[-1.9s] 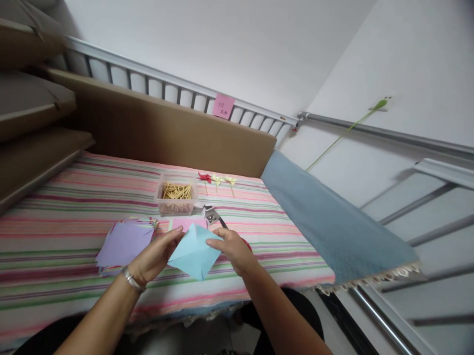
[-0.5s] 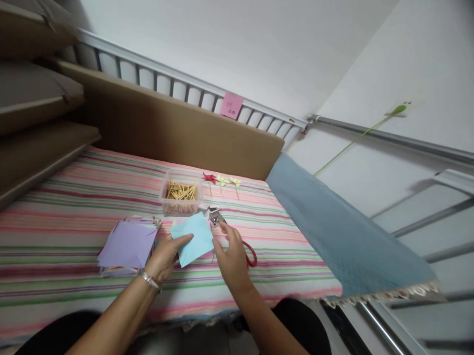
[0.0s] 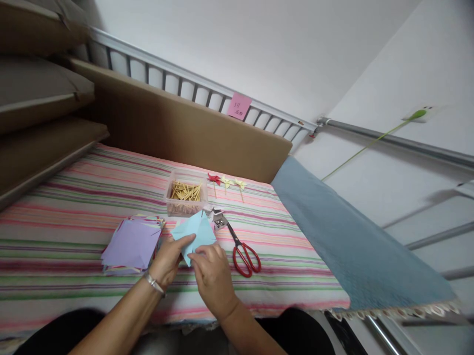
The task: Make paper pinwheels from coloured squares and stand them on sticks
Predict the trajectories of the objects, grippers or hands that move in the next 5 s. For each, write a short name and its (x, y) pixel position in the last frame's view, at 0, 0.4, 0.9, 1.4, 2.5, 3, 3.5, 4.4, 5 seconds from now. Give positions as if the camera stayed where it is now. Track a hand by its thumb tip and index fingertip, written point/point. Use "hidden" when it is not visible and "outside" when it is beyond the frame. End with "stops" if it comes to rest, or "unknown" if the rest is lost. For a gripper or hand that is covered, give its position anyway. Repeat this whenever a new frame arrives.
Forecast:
light blue paper square (pinwheel): (196, 235) (198, 232) (196, 233) (193, 231) (203, 242) (196, 239) (199, 243) (202, 248) (203, 247)
left hand: (198, 235)/(197, 232) (199, 235)/(198, 232) (200, 236)/(198, 235) (199, 237)/(198, 229) (205, 242)/(206, 242) (197, 237)/(196, 237) (200, 240)/(197, 244) (205, 252)/(205, 254) (206, 252)/(205, 255)
right hand: (198, 260)/(189, 255) (196, 259)/(192, 261) (202, 242)/(202, 245) (200, 240)/(201, 243) (205, 241)/(211, 222) (219, 260)/(212, 244) (218, 265)/(210, 263) (208, 256)/(207, 257) (210, 255)/(208, 253)

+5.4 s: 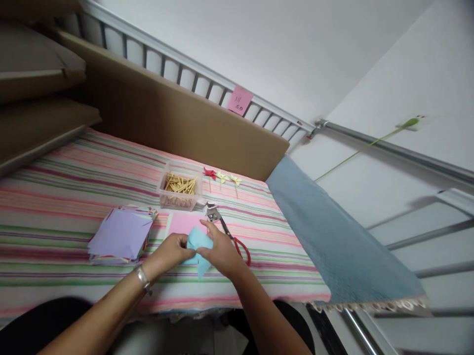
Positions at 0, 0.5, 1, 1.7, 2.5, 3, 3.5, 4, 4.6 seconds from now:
light blue paper square (pinwheel): (200, 247) (200, 251) (204, 239) (192, 234) (196, 240) (195, 242) (196, 242) (198, 253) (199, 241)
left hand: (197, 252)/(193, 256) (196, 255)/(192, 256) (202, 238)/(204, 237) (192, 230)/(191, 233) (197, 238)/(198, 236) (199, 241)/(199, 241) (197, 245)/(193, 247) (195, 254)/(191, 256) (202, 238)/(204, 238)
right hand: (203, 249)/(200, 221) (202, 253)/(196, 227) (206, 234)/(213, 218) (206, 239)/(213, 221) (203, 248)/(200, 248) (202, 245)/(200, 245) (202, 246)/(201, 229) (202, 254)/(193, 241) (201, 238)/(204, 223)

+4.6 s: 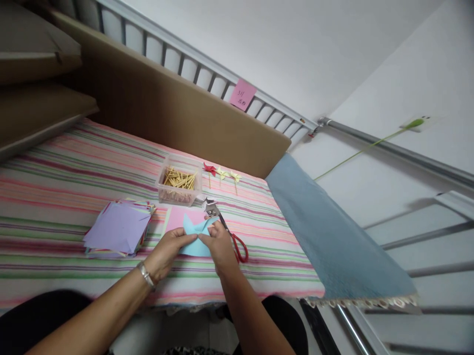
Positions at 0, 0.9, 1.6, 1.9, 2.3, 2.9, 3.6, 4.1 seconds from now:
light blue paper square (pinwheel): (198, 238) (189, 234) (189, 236) (188, 236) (189, 240) stops
left hand: (200, 234)/(203, 234) (190, 229)/(188, 233) (191, 231)/(189, 231) (191, 231)/(190, 232) (190, 236)/(190, 235) (192, 236)/(192, 236) (195, 240)/(196, 240) (196, 241)/(197, 241)
right hand: (199, 234)/(203, 219) (209, 256)/(199, 242) (207, 254)/(199, 247) (206, 253)/(197, 246) (204, 253)/(196, 246) (203, 253)/(198, 252) (202, 244)/(199, 249) (201, 243)/(198, 247)

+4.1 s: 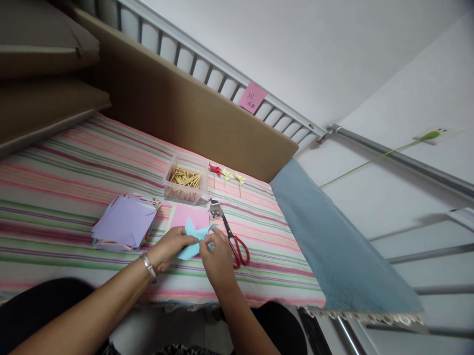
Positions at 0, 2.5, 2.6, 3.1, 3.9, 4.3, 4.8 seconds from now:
light blue paper square (pinwheel): (196, 240) hidden hidden hidden (148, 299) (147, 293) (150, 287)
right hand: (205, 243)/(203, 246) (215, 208)/(218, 208) (215, 208)/(217, 208) (217, 206)/(219, 206) (194, 240)/(186, 234) (197, 236)/(194, 237) (186, 237)/(188, 236)

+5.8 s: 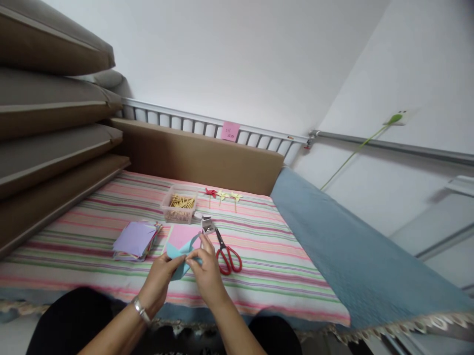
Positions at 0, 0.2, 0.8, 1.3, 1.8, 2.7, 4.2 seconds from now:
light blue paper square (pinwheel): (183, 257) (182, 257) (179, 262) (178, 264) (180, 263) (180, 265) (155, 266)
left hand: (187, 254)/(189, 249) (188, 255)/(191, 249) (185, 259)/(190, 253) (184, 261)/(187, 259) (186, 261)/(187, 258) (184, 264)/(188, 261) (157, 264)/(157, 270)
right hand: (190, 261)/(186, 260) (190, 261)/(186, 260) (186, 264)/(183, 262) (184, 264)/(182, 264) (185, 263)/(185, 263) (186, 264)/(186, 264) (202, 250)/(198, 250)

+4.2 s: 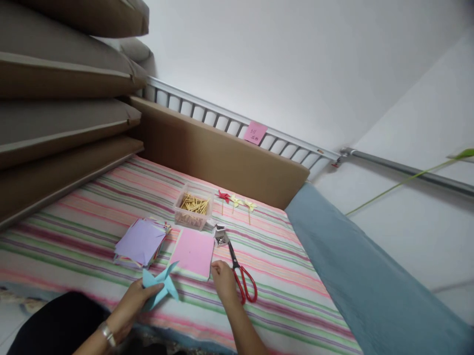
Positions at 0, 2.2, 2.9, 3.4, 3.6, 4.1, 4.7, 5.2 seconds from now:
light blue paper square (pinwheel): (162, 284) hidden outside outside outside outside outside outside
wooden stick: hidden (207, 222) (226, 313) (220, 330) (220, 333) (212, 333) (211, 335) (207, 330)
right hand: (215, 269)/(211, 267) (227, 205)/(221, 204) (228, 324)/(225, 320) (226, 340)/(222, 334) (225, 343)/(223, 340) (219, 341)/(213, 346) (216, 341)/(212, 340) (213, 336)/(208, 333)

